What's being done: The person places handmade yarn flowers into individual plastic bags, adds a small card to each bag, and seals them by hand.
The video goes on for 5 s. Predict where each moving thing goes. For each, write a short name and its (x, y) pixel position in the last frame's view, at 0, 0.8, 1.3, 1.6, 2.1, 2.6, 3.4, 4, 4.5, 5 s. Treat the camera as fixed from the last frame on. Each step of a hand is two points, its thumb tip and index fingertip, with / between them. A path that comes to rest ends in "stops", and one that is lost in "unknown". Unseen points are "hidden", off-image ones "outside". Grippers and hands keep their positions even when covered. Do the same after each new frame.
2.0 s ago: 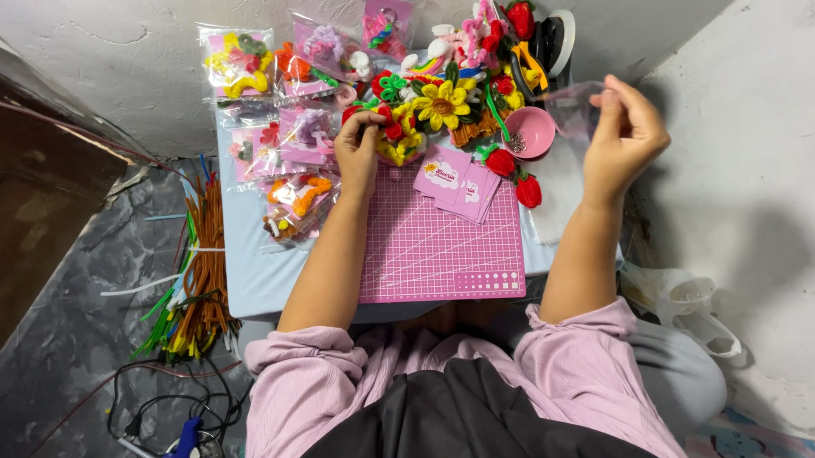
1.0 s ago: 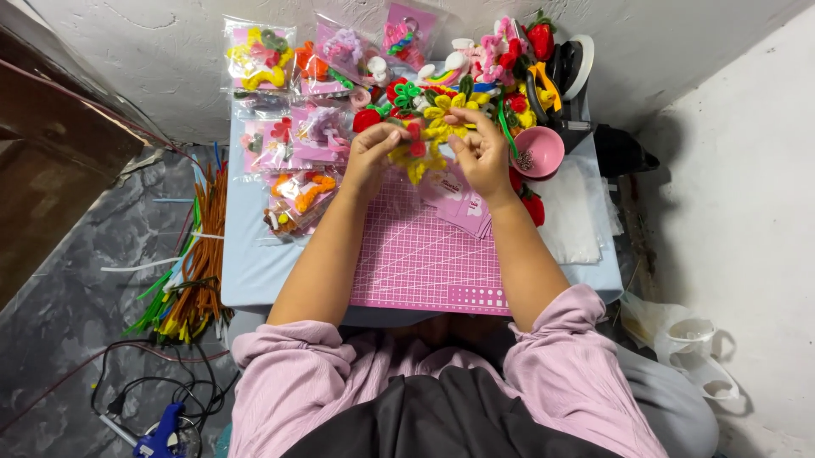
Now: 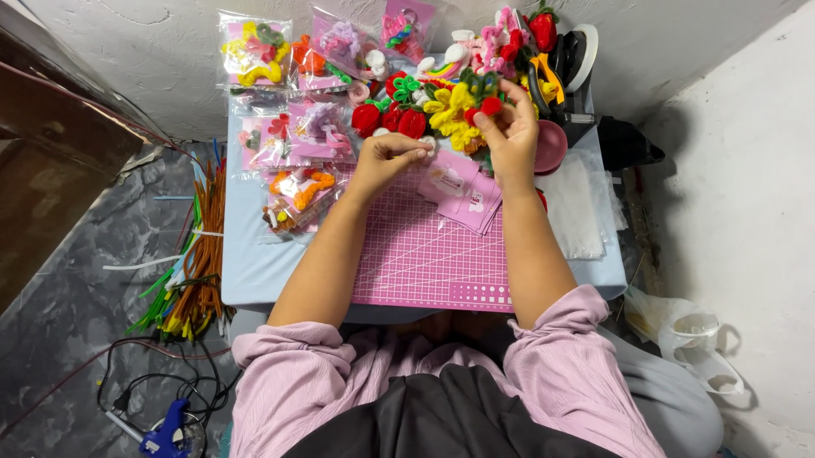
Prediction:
yellow yarn star flower with red cherries: (469, 114) (460, 116) (440, 133) (434, 137) (433, 150) (432, 154) (432, 152) (431, 155) (432, 156) (422, 150)
clear plastic bag: (427, 183) (424, 186) (420, 194) (418, 193) (418, 191) (419, 191) (422, 199) (421, 199) (423, 200) (432, 180)
left hand: (427, 155)/(428, 147) (427, 158)/(422, 149) (431, 163)/(421, 149) (428, 160)/(418, 154) (433, 160)/(427, 143) (426, 159)/(420, 145) (431, 168)/(427, 156) (434, 176)/(428, 166) (438, 170)/(433, 161) (418, 153)/(414, 146)
right hand: (474, 113)/(498, 82) (469, 121)/(489, 89) (446, 139)/(458, 103) (448, 140)/(452, 109) (442, 159)/(451, 139) (433, 163)/(433, 148) (439, 146)/(447, 123) (446, 142)/(452, 132) (443, 140)/(448, 136) (444, 159)/(436, 134)

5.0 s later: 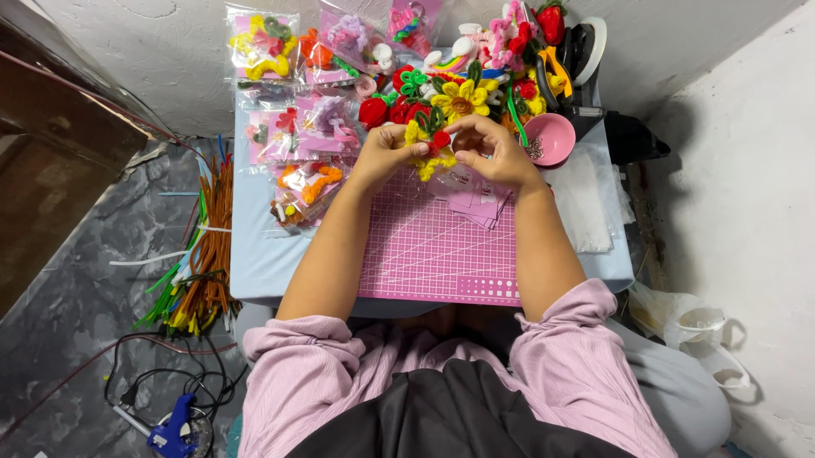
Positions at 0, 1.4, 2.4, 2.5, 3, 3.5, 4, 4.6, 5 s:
yellow yarn star flower with red cherries: (430, 145) (438, 145) (437, 162) (435, 166) (424, 180) (436, 130) (430, 137) (398, 112) (407, 112)
clear plastic bag: (439, 174) (430, 185) (428, 184) (428, 182) (425, 179) (436, 130) (430, 134) (408, 113) (418, 111)
left hand: (425, 148)/(421, 141) (444, 155)/(438, 141) (432, 153)/(431, 144) (432, 156)/(430, 147) (429, 137)/(430, 126) (428, 144)/(423, 118) (417, 132)/(416, 118) (369, 108)/(377, 106) (411, 130)/(391, 97)
right hand: (453, 154)/(446, 128) (449, 155)/(458, 155) (453, 153)/(451, 144) (450, 158)/(448, 149) (431, 164)/(439, 149) (463, 117)/(472, 113) (458, 127)/(464, 114) (460, 196)/(458, 144) (469, 167)/(468, 150)

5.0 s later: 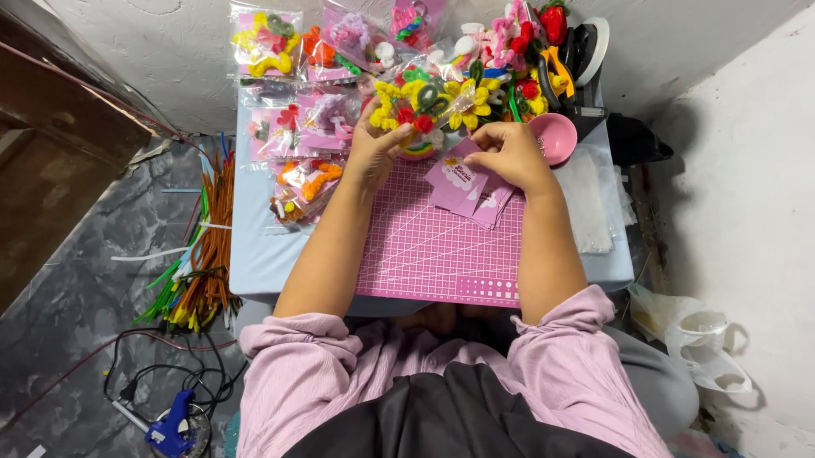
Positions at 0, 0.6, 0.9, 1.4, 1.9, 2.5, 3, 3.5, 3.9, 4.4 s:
yellow yarn star flower with red cherries: (406, 109) (410, 114) (419, 116) (426, 124) (432, 132) (433, 134) (432, 133) (430, 131) (419, 117) (441, 158)
clear plastic bag: (418, 108) (420, 111) (428, 113) (434, 123) (441, 130) (443, 133) (442, 133) (439, 128) (429, 115) (441, 157)
pink logo card with white back: (457, 172) (521, 89) (507, 97) (480, 120) (452, 128) (440, 132) (436, 130) (433, 126) (421, 108) (441, 161)
left hand: (410, 127)/(390, 94) (414, 132)/(394, 98) (417, 135)/(398, 100) (426, 147)/(412, 108) (432, 157)/(420, 118) (438, 158)/(428, 116) (435, 157)/(424, 122) (439, 156)/(426, 123) (427, 138)/(410, 109) (430, 133)/(424, 113)
right hand: (468, 165)/(467, 147) (537, 89)/(543, 110) (519, 95)/(525, 94) (485, 113)/(501, 127) (469, 126)/(478, 127) (463, 130)/(469, 124) (462, 124)/(468, 114) (465, 116)/(467, 104) (448, 125)/(463, 102) (456, 134)/(459, 126)

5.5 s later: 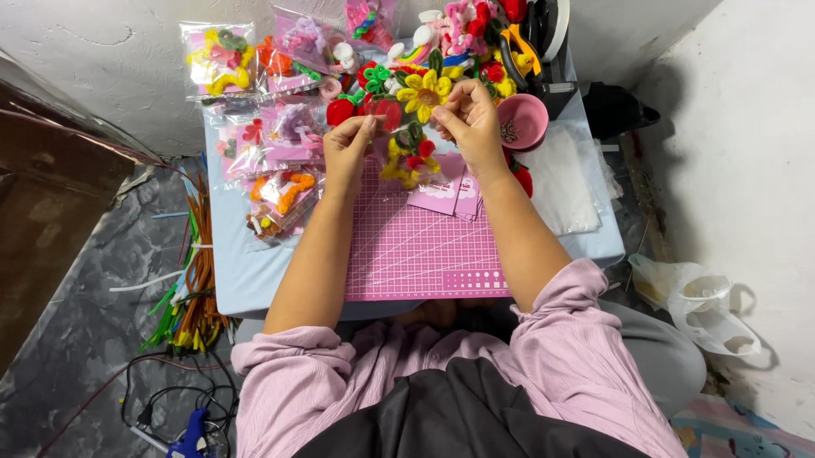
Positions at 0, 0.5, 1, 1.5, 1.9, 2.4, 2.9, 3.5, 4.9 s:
left hand: (373, 121)/(383, 117) (377, 121)/(375, 106) (383, 131)/(366, 102) (380, 129)/(373, 111) (376, 125)/(371, 109) (374, 125)/(369, 114) (377, 124)/(369, 107) stops
right hand: (435, 111)/(451, 100) (427, 121)/(428, 98) (437, 108)/(451, 83) (433, 112)/(444, 83) (430, 116)/(438, 85) (425, 120)/(431, 92) (428, 120)/(434, 90) (425, 122)/(428, 90) (432, 109)/(447, 82)

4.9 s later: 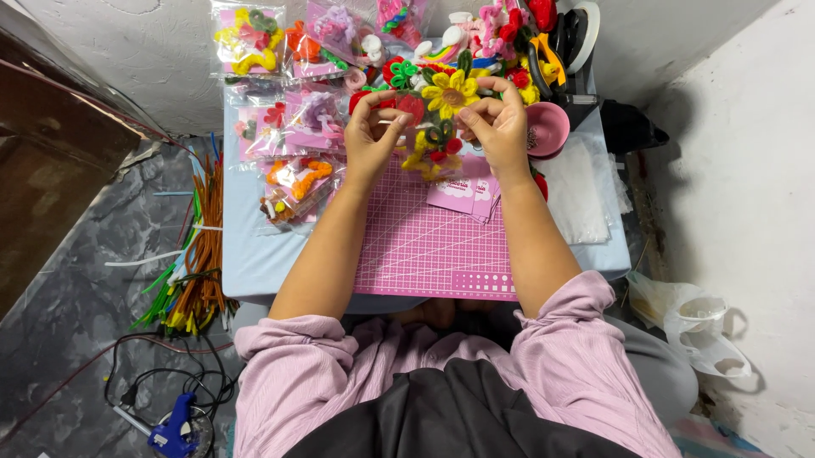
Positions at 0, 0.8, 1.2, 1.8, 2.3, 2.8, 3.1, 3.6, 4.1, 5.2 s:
yellow yarn star flower with red cherries: (433, 150) (427, 153) (427, 134) hidden hidden hidden hidden hidden hidden hidden
clear plastic bag: (429, 145) (427, 153) (425, 133) (419, 97) (422, 99) (422, 100) (415, 96) stops
pink logo card with white back: (428, 154) (426, 157) (425, 136) (417, 92) (422, 94) (420, 96) (414, 92) stops
piece of clear tape: hidden hidden hidden hidden hidden hidden hidden hidden (581, 98) (437, 131)
left hand: (408, 116)/(395, 96) (400, 115)/(403, 114) (399, 112)/(397, 100) (417, 141)/(397, 88) (414, 131)/(402, 93) (411, 126)/(403, 93) (405, 125)/(397, 92) (406, 122)/(394, 82) stops
right hand: (460, 108)/(477, 83) (452, 119)/(453, 112) (458, 108)/(459, 106) (440, 128)/(448, 120) (446, 121)/(468, 96) (462, 108)/(478, 90) (586, 69)/(599, 59) (587, 79)/(587, 85) (586, 85)/(593, 91) (446, 131)/(451, 120)

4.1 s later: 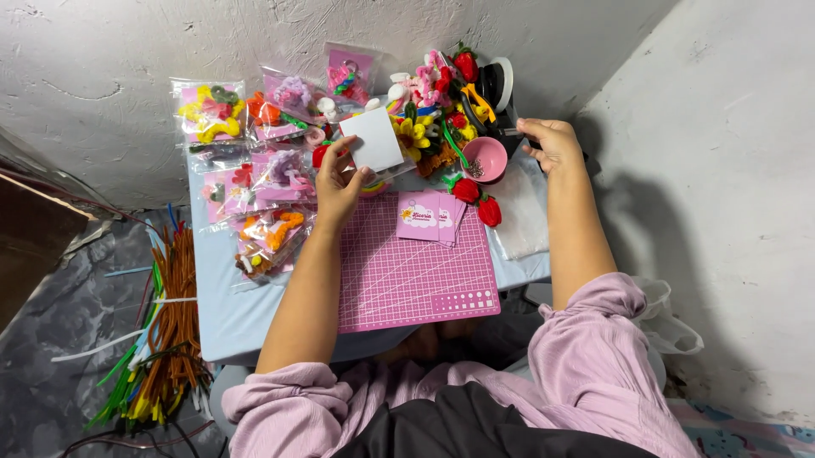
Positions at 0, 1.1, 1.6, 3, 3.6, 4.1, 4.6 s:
yellow yarn star flower with red cherries: hidden hidden hidden (368, 140) (310, 103) (341, 54) (353, 74)
clear plastic bag: (374, 144) (374, 145) (380, 144) (365, 143) (309, 105) (341, 54) (353, 74)
pink logo card with white back: (372, 140) (373, 142) (379, 141) (363, 143) (307, 106) (338, 54) (352, 74)
piece of clear tape: (512, 131) (400, 170) (385, 178) hidden hidden hidden hidden
left hand: (366, 167)/(353, 134) (368, 169)/(354, 137) (376, 172)/(366, 139) (349, 153)/(343, 148) (289, 119)/(279, 114) (314, 57)/(317, 58) (327, 76)/(329, 77)
right hand: (514, 120)/(520, 124) (407, 169)/(410, 159) (393, 166)/(402, 143) (404, 161)/(400, 159) (386, 194)/(379, 171) stops

